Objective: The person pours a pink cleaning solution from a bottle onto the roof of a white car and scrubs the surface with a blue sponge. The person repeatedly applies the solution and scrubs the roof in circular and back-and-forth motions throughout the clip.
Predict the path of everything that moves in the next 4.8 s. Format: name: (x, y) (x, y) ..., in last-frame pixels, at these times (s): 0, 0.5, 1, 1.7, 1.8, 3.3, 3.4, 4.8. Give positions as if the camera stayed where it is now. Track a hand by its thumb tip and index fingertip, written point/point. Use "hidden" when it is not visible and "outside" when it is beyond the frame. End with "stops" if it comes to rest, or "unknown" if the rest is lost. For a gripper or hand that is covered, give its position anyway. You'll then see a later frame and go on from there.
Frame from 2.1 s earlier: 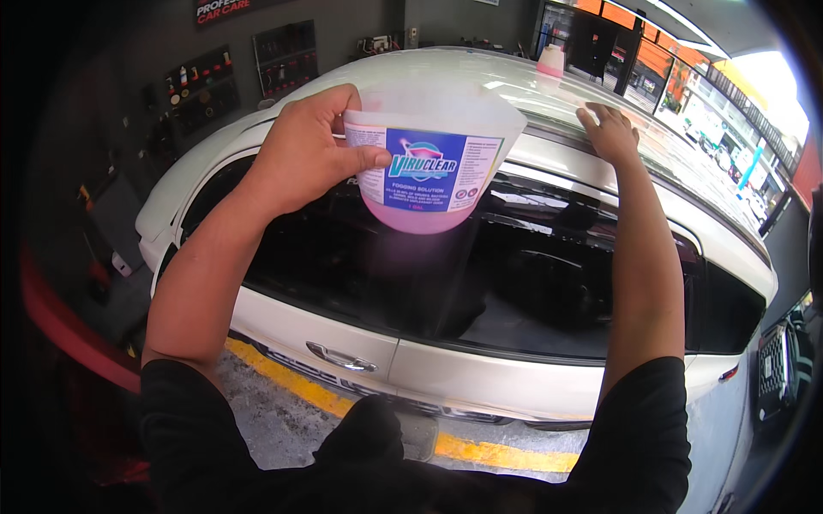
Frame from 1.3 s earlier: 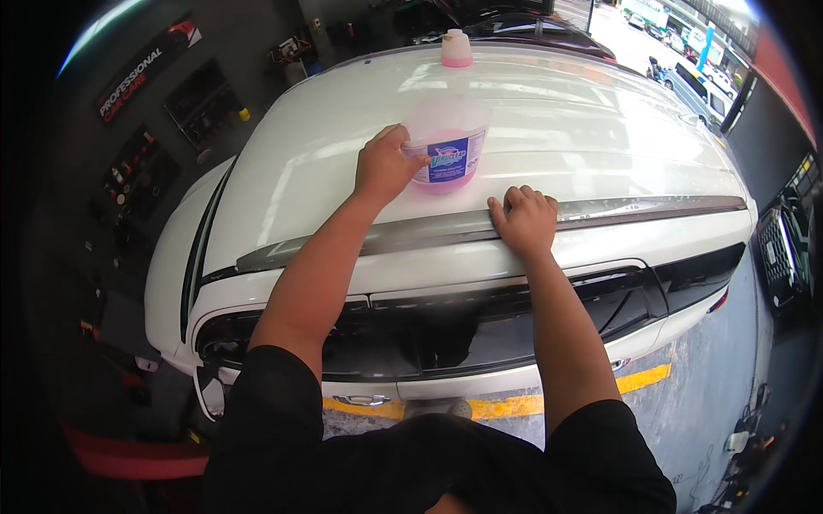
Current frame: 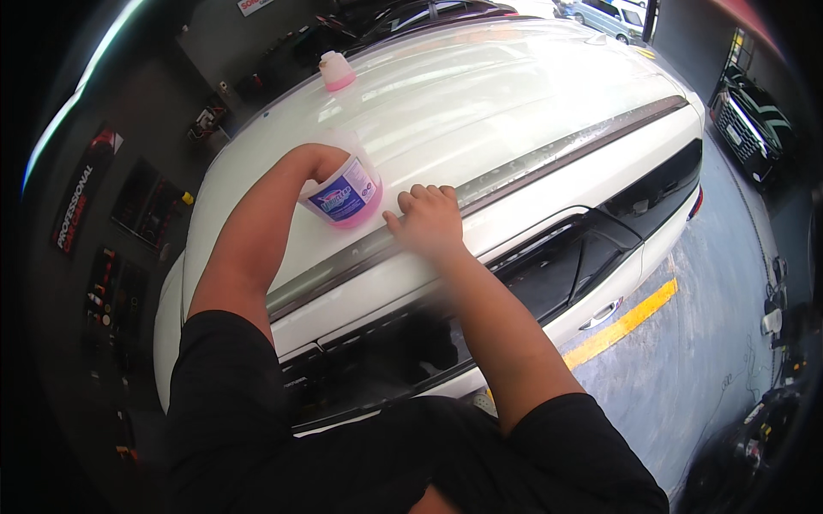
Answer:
small blue sponge: hidden (250, 233) (196, 333) (263, 263) (246, 274) (286, 198) (313, 194) hidden
left hand: (358, 184)/(362, 186) (251, 230)/(252, 220) (201, 320)/(197, 317) (243, 280)/(243, 262) (238, 285)/(236, 268) (279, 206)/(273, 191) (287, 203)/(283, 186) (334, 131)/(331, 121)
right hand: (391, 214)/(407, 210) (398, 209)/(416, 209) (420, 196)/(437, 198) (438, 183)/(452, 183) (440, 185)/(453, 185) (423, 197)/(436, 192) (424, 197)/(437, 192) (417, 206)/(434, 195)

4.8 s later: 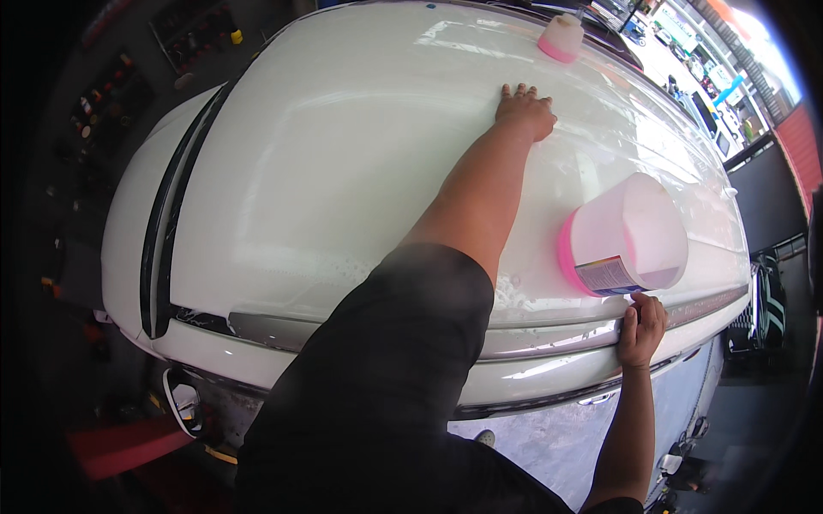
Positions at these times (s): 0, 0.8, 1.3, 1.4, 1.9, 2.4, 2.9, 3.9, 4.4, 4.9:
small blue sponge: hidden (522, 105) (305, 149) (319, 179) (212, 209) (246, 242) (243, 162) (238, 175) stops
left hand: (543, 112)/(538, 93) (509, 102)/(506, 84) (302, 158)/(303, 134) (307, 179)/(311, 150) (220, 221)/(214, 199) (253, 249)/(248, 220) (250, 169)/(239, 151) (236, 184)/(230, 162) stops
right hand: (631, 308)/(636, 299) (634, 308)/(637, 304) (641, 308)/(641, 298) (644, 308)/(644, 298) (641, 295)/(640, 285) (644, 295)/(641, 286) (403, 299)/(390, 263) (284, 179)/(271, 183) stops

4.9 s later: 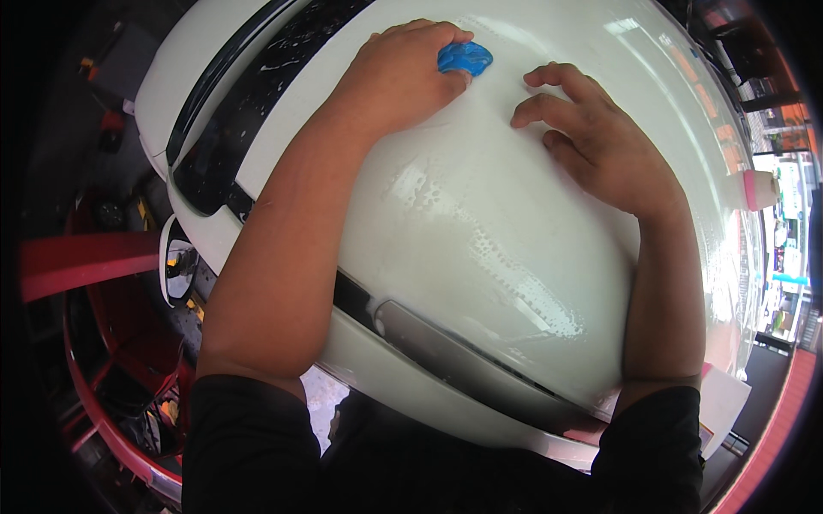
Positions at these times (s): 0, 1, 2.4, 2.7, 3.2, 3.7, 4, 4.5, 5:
small blue sponge: (464, 59) (452, 57) hidden outside outside (455, 5) (403, 56) (424, 38) (465, 23)
left hand: (453, 70)/(455, 33) (443, 77)/(441, 36) outside outside outside outside outside outside outside
right hand: (557, 140)/(538, 130) (560, 137)/(541, 103) (328, 121)/(309, 90) outside outside (469, 15)/(458, 2) (425, 72)/(407, 50) (443, 58)/(431, 35) (476, 24)/(464, 11)

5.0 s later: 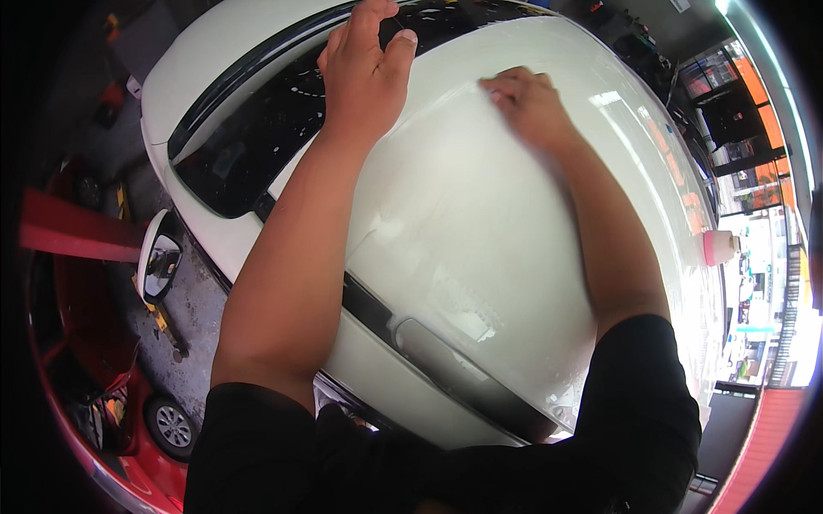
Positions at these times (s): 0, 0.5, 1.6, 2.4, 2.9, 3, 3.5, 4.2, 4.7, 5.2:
small blue sponge: (492, 99) (527, 96) (477, 114) (492, 114) (489, 114) (471, 113) (497, 86) (526, 58) (518, 165) (575, 158)
left hand: (402, 43)/outside (423, 42)/outside (427, 53)/outside (441, 65)/(404, 3) (447, 68)/(408, 5) (432, 68)/(403, 10) (410, 67)/(380, 8) (423, 64)/(394, 8) (436, 68)/(421, 4) (432, 73)/(434, 18)
right hand: (500, 101)/(491, 86) (514, 105)/(513, 92) (499, 110)/(493, 105) (503, 129)/(498, 130) (494, 129)/(490, 120) (494, 121)/(489, 110) (428, 119)/(406, 107) (518, 62)/(511, 51) (532, 170)/(524, 143) (557, 184)/(581, 141)

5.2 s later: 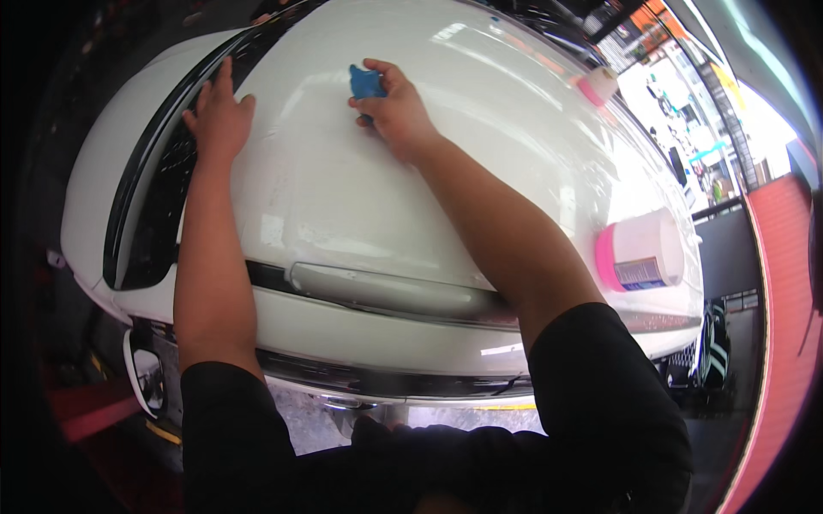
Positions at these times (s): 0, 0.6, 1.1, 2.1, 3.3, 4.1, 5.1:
small blue sponge: (366, 84) (664, 243) (671, 235) (290, 198) (319, 28) (270, 54) (248, 91)
left hand: (245, 98)/(226, 60) (245, 103)/(237, 65) (244, 107)/(239, 70) (262, 93)/(252, 63) (182, 91)/(169, 81) (186, 94)/(168, 81) (141, 105)/(130, 98)
right hand: (361, 109)/(367, 69) (663, 250)/(656, 235) (670, 230)/(654, 219) (311, 177)/(290, 170) (315, 32)/(316, 22) (272, 57)/(271, 50) (248, 97)/(242, 99)

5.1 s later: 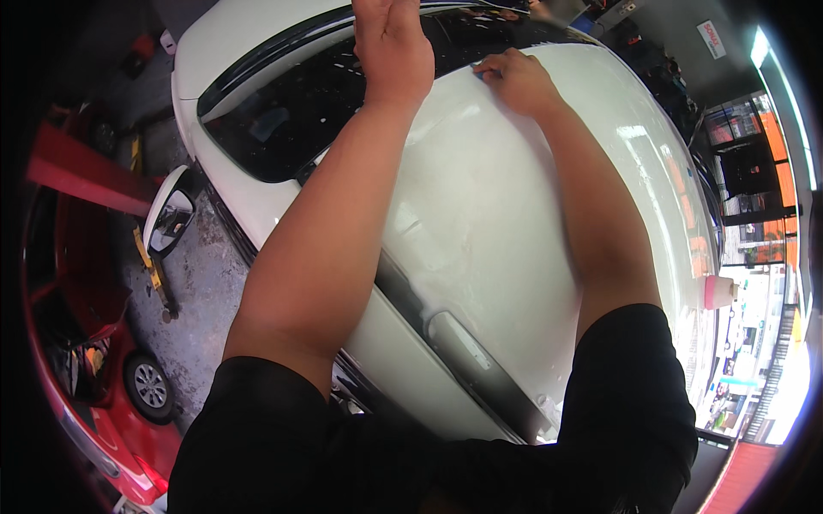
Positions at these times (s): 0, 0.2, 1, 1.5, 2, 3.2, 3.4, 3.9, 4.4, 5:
small blue sponge: (484, 73) (479, 70) (487, 69) (416, 128) (450, 78) (464, 112) (462, 108) (457, 108) (535, 96) (531, 130)
right hand: (480, 79)/(471, 75) (479, 77)/(474, 72) (475, 78)/(472, 74) (420, 123)/(414, 116) (437, 85)/(434, 81) (460, 134)/(453, 127) (463, 126)/(459, 123) (453, 126)/(447, 124) (537, 103)/(535, 101) (539, 134)/(538, 131)

